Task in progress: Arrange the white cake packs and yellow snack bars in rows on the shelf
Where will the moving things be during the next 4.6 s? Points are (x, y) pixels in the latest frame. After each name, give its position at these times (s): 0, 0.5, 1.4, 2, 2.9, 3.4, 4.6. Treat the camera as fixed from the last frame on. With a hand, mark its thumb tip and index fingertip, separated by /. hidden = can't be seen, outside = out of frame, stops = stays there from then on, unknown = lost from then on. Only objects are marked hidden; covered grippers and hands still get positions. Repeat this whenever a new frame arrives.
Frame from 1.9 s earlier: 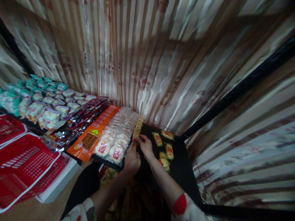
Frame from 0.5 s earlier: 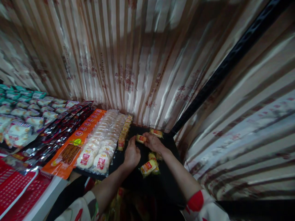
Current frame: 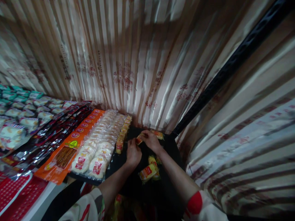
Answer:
yellow snack bar with red label: (139, 140) (139, 128) (134, 123) stops
yellow snack bar with red label: (148, 173) (148, 173) (148, 173) (151, 172) (145, 171) (137, 149) (133, 127)
left hand: (136, 147)/(136, 139) (138, 142)/(137, 131) (137, 137)/(138, 129) (151, 168)/(148, 161) (134, 169)/(141, 150) (130, 158)/(129, 143) (135, 133)/(136, 131)
right hand: (141, 136)/(141, 133) (139, 129)/(141, 125) (138, 123)/(140, 121) (151, 142)/(149, 141) (143, 167)/(140, 160) (137, 147)/(137, 145) (134, 128)/(135, 126)

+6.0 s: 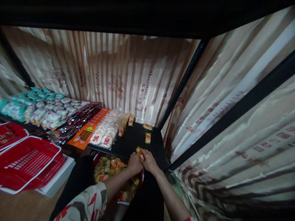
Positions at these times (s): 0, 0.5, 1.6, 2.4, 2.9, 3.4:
yellow snack bar with red label: (140, 153) (140, 158) (133, 133) (131, 124) stops
left hand: (139, 161)/(141, 154) (137, 163)/(140, 157) (129, 141)/(131, 135) (131, 134)/(132, 128) (131, 134)/(133, 127) (138, 143)/(140, 138)
right hand: (141, 158)/(138, 149) (146, 164)/(137, 155) (133, 133)/(134, 131) (132, 126)/(133, 123) (133, 126)/(134, 123) (149, 135)/(147, 135)

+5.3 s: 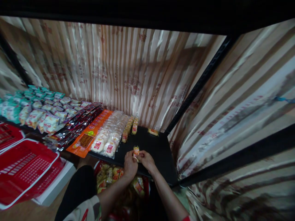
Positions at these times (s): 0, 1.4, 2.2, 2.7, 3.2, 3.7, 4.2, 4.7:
yellow snack bar with red label: (136, 153) (135, 131) stops
yellow snack bar with red label: (153, 132) (153, 132) (152, 131) (142, 143) (135, 158) (132, 157) (132, 149) (134, 137)
left hand: (133, 159)/(135, 152) (136, 137)/(135, 133) (137, 139)/(138, 136) (138, 148)/(139, 141) (134, 164)/(132, 154) (131, 165)/(129, 155) (129, 159)/(130, 149) (130, 150)/(133, 140)
right hand: (137, 156)/(137, 155) (136, 134)/(137, 132) (153, 134)/(152, 129) (146, 147)/(141, 142) (141, 159)/(138, 152) (135, 156)/(135, 156) (133, 152)/(133, 148) (135, 140)/(136, 137)

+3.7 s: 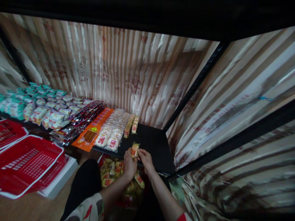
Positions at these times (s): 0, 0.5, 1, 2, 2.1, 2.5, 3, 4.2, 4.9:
yellow snack bar with red label: (135, 150) (135, 143) (136, 133) (135, 130) (134, 129) (134, 130) (134, 130) (134, 130) (134, 127)
left hand: (134, 157)/(131, 149) (131, 152)/(132, 143) (132, 144)/(135, 135) (132, 143)/(131, 136) (132, 143)/(132, 135) (133, 142)/(131, 134) (134, 141)/(132, 133) (134, 138)/(132, 132) (133, 138)/(133, 131)
right hand: (138, 149)/(137, 150) (135, 146)/(135, 143) (137, 136)/(137, 133) (135, 133)/(138, 131) (135, 133)/(137, 131) (137, 132)/(141, 129) (135, 115)/(134, 114) unknown

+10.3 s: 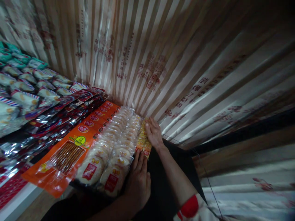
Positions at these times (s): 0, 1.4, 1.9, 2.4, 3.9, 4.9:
yellow snack bar with red label: (148, 144) (147, 138) stops
yellow snack bar with red label: (147, 150) (143, 146) stops
left hand: (145, 174)/(147, 157) (147, 178)/(149, 166) (150, 179)/(150, 164) (151, 180)/(151, 166) (149, 173)/(149, 159) (150, 176)/(149, 164)

